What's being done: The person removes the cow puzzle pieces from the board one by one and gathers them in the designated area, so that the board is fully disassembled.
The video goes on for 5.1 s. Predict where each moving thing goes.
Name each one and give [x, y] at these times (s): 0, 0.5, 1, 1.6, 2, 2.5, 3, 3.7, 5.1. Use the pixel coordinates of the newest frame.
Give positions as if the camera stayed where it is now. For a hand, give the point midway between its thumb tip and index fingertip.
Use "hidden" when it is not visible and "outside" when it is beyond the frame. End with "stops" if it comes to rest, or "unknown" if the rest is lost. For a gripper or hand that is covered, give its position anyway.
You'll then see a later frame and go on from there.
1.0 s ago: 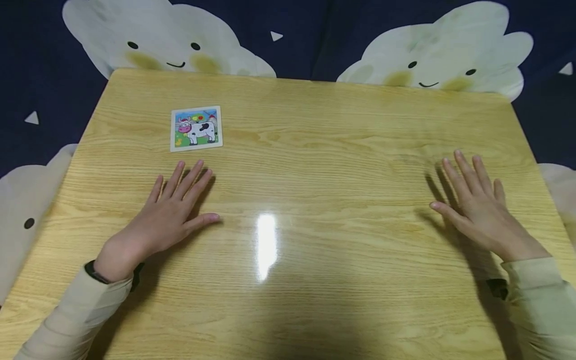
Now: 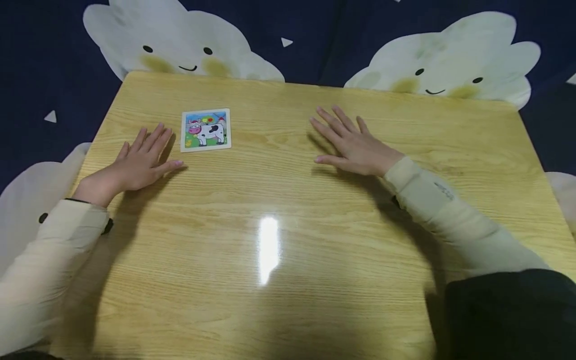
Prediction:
square wooden puzzle board: [206, 130] [206, 130] [207, 131] [222, 136] [238, 140] [259, 147] [280, 155] [311, 168] hidden
blue puzzle piece with red hat: [193, 119] [193, 119] [194, 120] [210, 125] [224, 129] [245, 135] [267, 142] [296, 154] hidden
blue puzzle piece with balloons: [206, 118] [206, 118] [208, 119] [223, 125] [238, 129] [259, 135] [281, 143] [311, 156] hidden
blue puzzle piece with windmill: [220, 118] [220, 118] [222, 119] [237, 125] [252, 129] [272, 136] [294, 144] [325, 156] hidden
puzzle piece with pink cow snout: [193, 131] [193, 131] [194, 132] [209, 136] [224, 140] [245, 147] [266, 154] [297, 167] hidden
white cow-body puzzle piece: [206, 130] [206, 130] [207, 131] [222, 136] [238, 140] [259, 147] [280, 155] [311, 168] hidden
puzzle piece with black cow spot: [219, 129] [219, 129] [220, 131] [235, 136] [250, 140] [271, 147] [292, 156] [323, 168] hidden
left hand: [180, 145] [183, 127] [189, 128] [205, 134] [220, 138] [239, 144] unknown
right hand: [316, 138] [241, 125] [228, 127] unknown

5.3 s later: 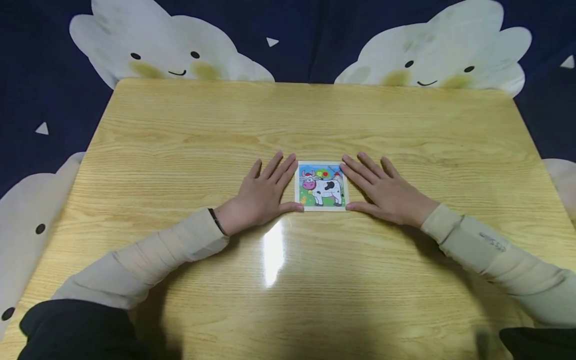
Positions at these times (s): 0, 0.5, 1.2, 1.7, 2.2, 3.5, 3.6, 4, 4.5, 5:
blue puzzle piece with red hat: [307, 172] [307, 171] [306, 172] [306, 171] [306, 171] [376, 163] stops
left hand: [303, 185] [335, 209] [340, 214] [340, 214] unknown

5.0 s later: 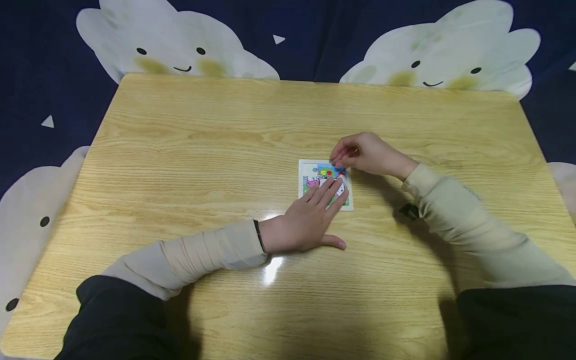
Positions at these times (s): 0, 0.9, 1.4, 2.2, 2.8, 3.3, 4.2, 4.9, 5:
blue puzzle piece with balloons: [325, 171] [325, 170] [325, 169] [368, 159] [417, 163] [417, 164] [422, 165] stops
right hand: [339, 161] [325, 161] [327, 166] [371, 156] [419, 161] [420, 161] [354, 163] [346, 164] [346, 163]

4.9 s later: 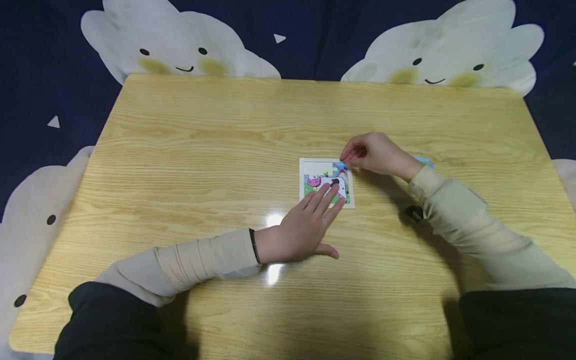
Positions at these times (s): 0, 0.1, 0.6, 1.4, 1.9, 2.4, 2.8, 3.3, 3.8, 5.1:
blue puzzle piece with windmill: [340, 168] [340, 168] [341, 166] [367, 166] [422, 167] [452, 168] [453, 167] [453, 167] hidden [451, 167]
right hand: [347, 162] [347, 161] [344, 164] [371, 162] [426, 162] [454, 164] [452, 162] [453, 161] [411, 166] [316, 175]

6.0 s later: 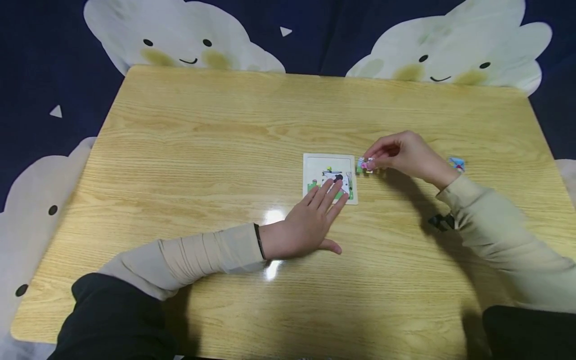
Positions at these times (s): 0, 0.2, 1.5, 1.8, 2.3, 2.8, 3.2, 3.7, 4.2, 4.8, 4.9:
puzzle piece with pink cow snout: [366, 165] [383, 172] [390, 181] stops
white cow-body puzzle piece: [328, 176] [328, 176] [328, 176] [328, 176] [329, 179] [329, 178] [331, 177] [340, 172] [406, 176] [427, 186] [427, 186]
right hand: [371, 161] [388, 168] [354, 162] [327, 165] [324, 168] [328, 167] [332, 170] [342, 165] [409, 167] [427, 177] [427, 177]

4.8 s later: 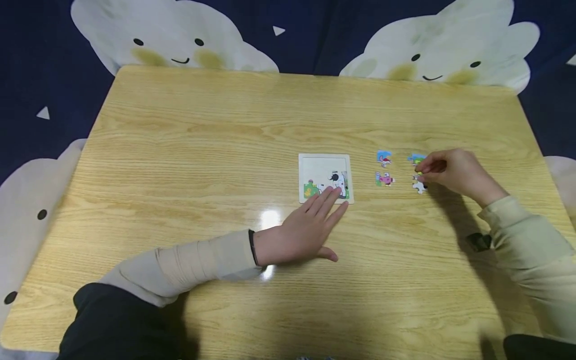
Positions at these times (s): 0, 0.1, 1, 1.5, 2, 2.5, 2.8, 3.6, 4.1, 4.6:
puzzle piece with black cow spot: [338, 178] [338, 178] [338, 178] [339, 177] [339, 178] [343, 176] [380, 171] [451, 184] [454, 188] [452, 194]
right hand: [420, 175] [420, 175] [363, 170] [344, 173] [343, 173] [349, 171] [385, 166] [454, 178] [455, 177] [410, 171]

